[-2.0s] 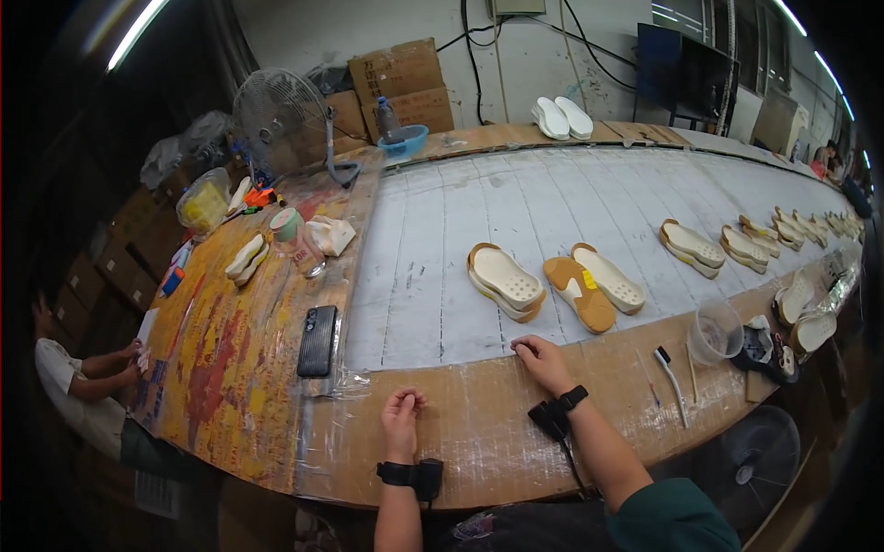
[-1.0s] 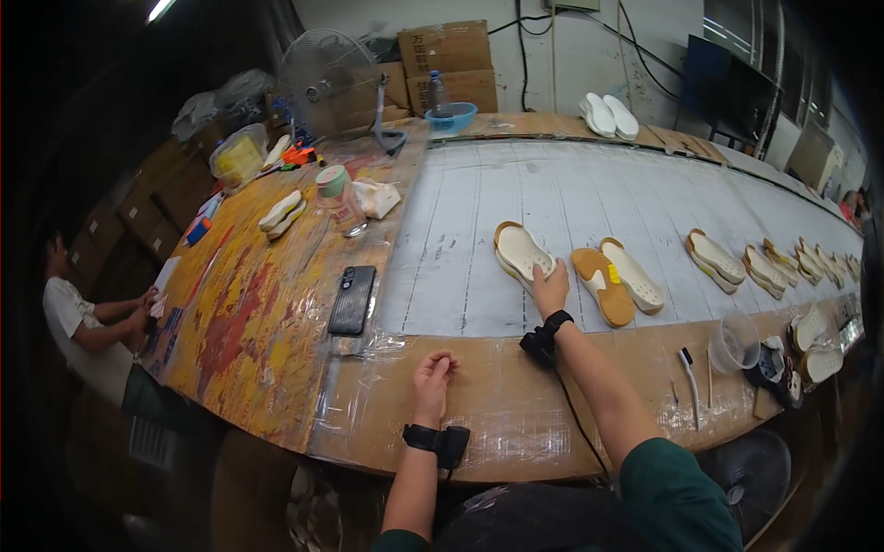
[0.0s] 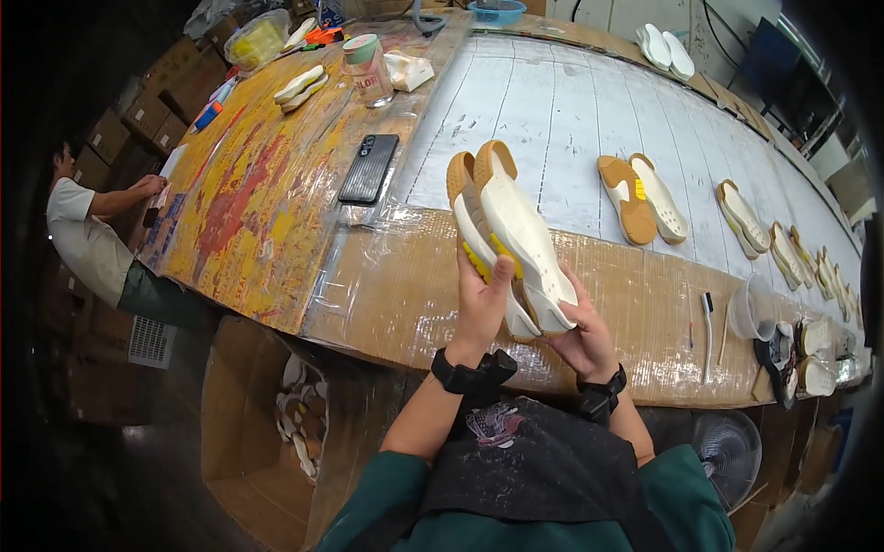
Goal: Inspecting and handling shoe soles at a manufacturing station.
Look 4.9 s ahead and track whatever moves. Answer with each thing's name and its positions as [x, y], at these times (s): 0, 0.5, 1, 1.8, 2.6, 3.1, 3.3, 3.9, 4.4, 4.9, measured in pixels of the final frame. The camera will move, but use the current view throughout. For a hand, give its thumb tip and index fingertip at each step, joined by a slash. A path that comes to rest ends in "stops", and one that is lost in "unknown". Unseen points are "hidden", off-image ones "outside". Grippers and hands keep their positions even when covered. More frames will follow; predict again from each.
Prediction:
stacked pair of white and tan soles: [511, 241] [500, 246] [512, 270] [462, 290] [461, 275] stops
white sole with tan and yellow tread: [626, 199] [626, 199] [626, 199] [600, 189] [590, 174] [519, 231] [500, 258] [542, 319] [543, 319] [547, 307]
white sole with tan and yellow tread: [660, 199] [660, 199] [660, 199] [660, 199] [584, 178] [440, 276] [452, 308] [515, 311] [495, 299] [544, 315]
left hand: [511, 256]/[484, 226] [499, 257]/[475, 234] [452, 259]/[484, 240] [426, 280]/[411, 263] [419, 295]/[413, 269] [410, 283]/[425, 248] [418, 285]/[443, 239] [489, 297]/[443, 249] [470, 279]/[480, 260] [469, 287]/[500, 265]
right hand: [562, 304]/[555, 266] [556, 313]/[569, 259] [532, 338]/[559, 254] [594, 226]/[609, 194] [609, 206]/[610, 187] [563, 329]/[550, 270] [548, 354]/[542, 292] [507, 338]/[540, 240] [532, 394]/[559, 288] [550, 384]/[573, 296]

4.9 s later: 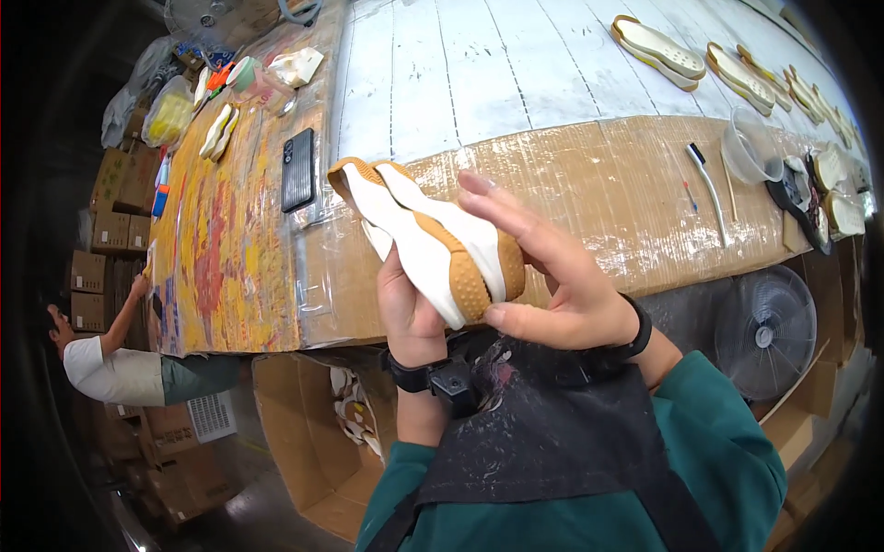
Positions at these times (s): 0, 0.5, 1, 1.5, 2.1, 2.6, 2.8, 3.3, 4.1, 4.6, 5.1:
stacked pair of white and tan soles: [376, 240] [376, 240] [376, 240] [376, 240] [376, 240] [376, 240] [369, 242] [208, 410] hidden hidden hidden
white sole with tan and yellow tread: [456, 228] [450, 231] [445, 234] [446, 235] [442, 229] [408, 262] [400, 260] hidden hidden hidden hidden
white sole with tan and yellow tread: [412, 246] [436, 214] [480, 213] [471, 221] [456, 208] [354, 255] [347, 264] hidden hidden hidden hidden
left hand: [389, 239]/[416, 202] [405, 230]/[393, 198] [457, 243]/[392, 194] [512, 268]/[402, 211] [400, 251]/[408, 207] [346, 253]/[372, 227] [336, 265]/[366, 232] [231, 404]/[207, 376] [387, 245]/[389, 237] stops
right hand: [496, 312]/[471, 204] [531, 277]/[494, 197] [532, 234]/[497, 216] [524, 259]/[502, 223] [510, 210]/[476, 192] [427, 204]/[422, 197] [414, 233]/[406, 221] [368, 379]/[324, 338] [491, 208]/[483, 206] [510, 171]/[494, 173] [514, 174]/[499, 172]

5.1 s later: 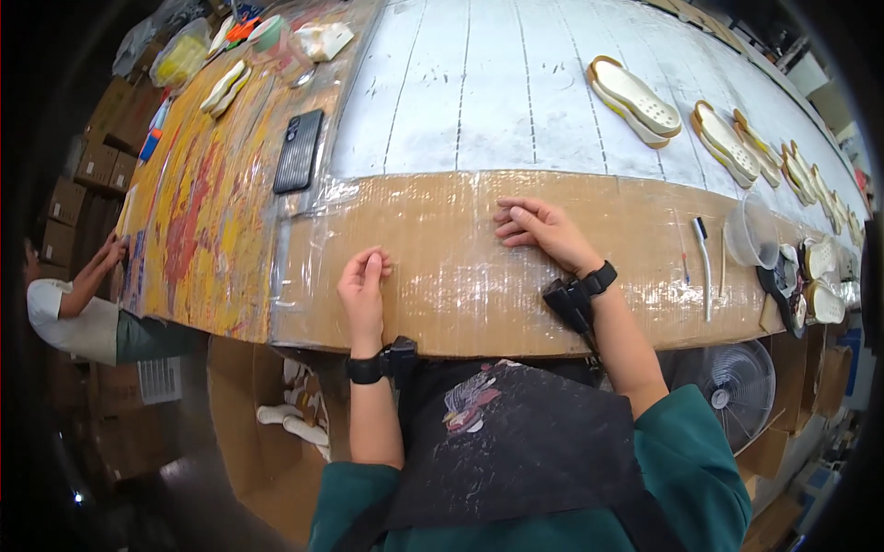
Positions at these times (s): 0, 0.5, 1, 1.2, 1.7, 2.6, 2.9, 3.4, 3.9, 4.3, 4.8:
white sole with tan and yellow tread: [635, 97] [635, 97] [635, 97] [635, 97] [635, 97] [635, 97] [635, 97] [635, 97] [606, 83] [569, 88] [501, 311]
white sole with tan and yellow tread: [627, 113] [627, 113] [627, 113] [627, 113] [627, 113] [627, 113] [627, 113] [627, 113] [599, 101] [546, 100] [452, 329]
right hand: [516, 209]/[500, 204] [517, 209]/[501, 203] [522, 211]/[506, 203] [520, 212]/[503, 204] [525, 214]/[509, 205] [592, 212]/[587, 173] [586, 189]/[582, 174] [594, 202]/[590, 185] [633, 92]/[654, 104] [587, 123]/[577, 118] [564, 287]/[539, 263]

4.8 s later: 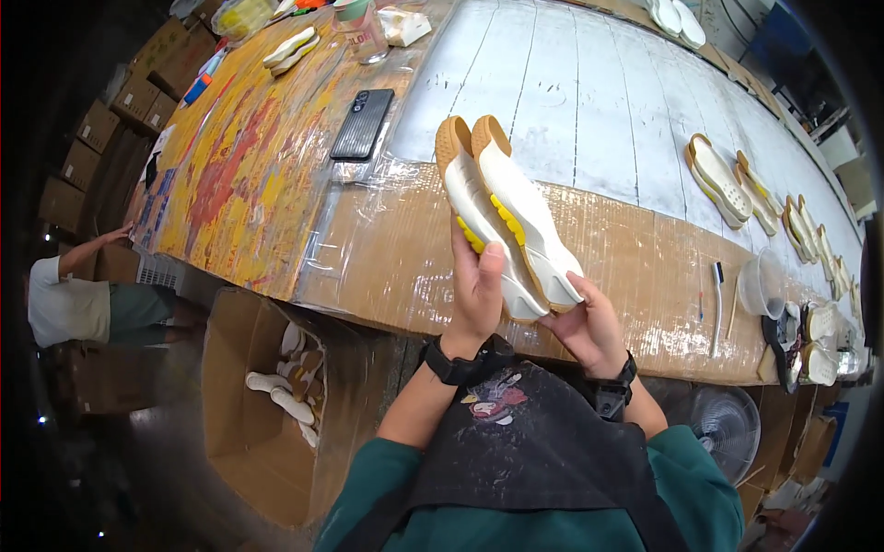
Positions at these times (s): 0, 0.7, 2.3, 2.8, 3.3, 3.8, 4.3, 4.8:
white sole with tan and yellow tread: [525, 214] [525, 243] [453, 266] [507, 286] [520, 313] [553, 310] [529, 315] [489, 300]
white sole with tan and yellow tread: [485, 228] [488, 247] [549, 250] [500, 262] [554, 281] [560, 278] [546, 287] [499, 298]
left hand: [496, 243]/[468, 196] [535, 267]/[499, 220] [436, 247]/[457, 222] [436, 266]/[485, 226] [449, 305]/[509, 274] [472, 294]/[508, 276] [468, 283]/[538, 246] [489, 272]/[509, 238]
right hand: [568, 276]/[548, 257] [561, 303]/[549, 276] [535, 330]/[572, 239] [536, 380]/[543, 314] [561, 311]/[569, 240] [554, 305]/[563, 237] [550, 352]/[557, 246] [596, 342]/[534, 281]

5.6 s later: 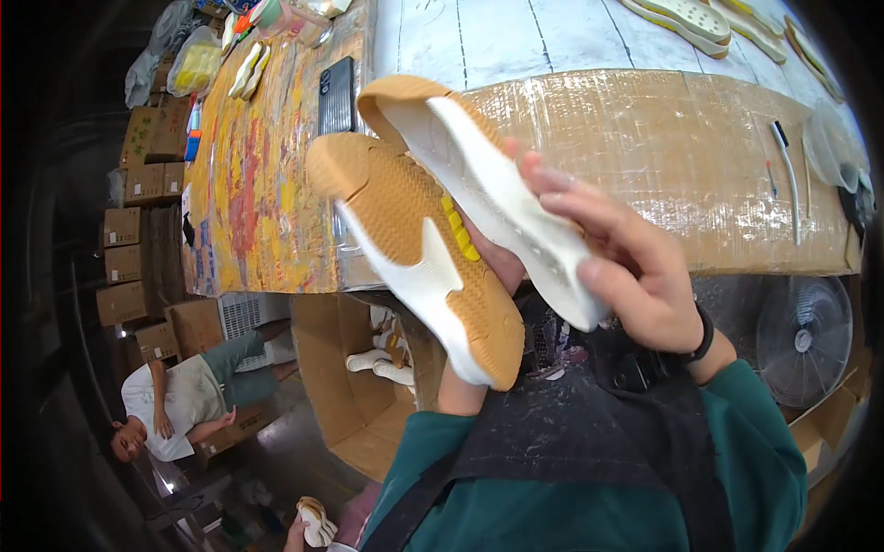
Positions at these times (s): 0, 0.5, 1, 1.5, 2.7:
white sole with tan and yellow tread: [418, 259] [388, 268] [424, 287] [480, 272] [384, 297]
white sole with tan and yellow tread: [483, 200] [566, 151] stops
left hand: [420, 213]/[466, 151] [386, 229]/[395, 183] [445, 220]/[481, 175] [489, 238]/[521, 204] [380, 271]/[398, 209]
right hand: [580, 287]/[544, 202] [607, 167]/[603, 131] [510, 317]/[501, 309] [529, 315]/[508, 301] [521, 310]/[496, 285]

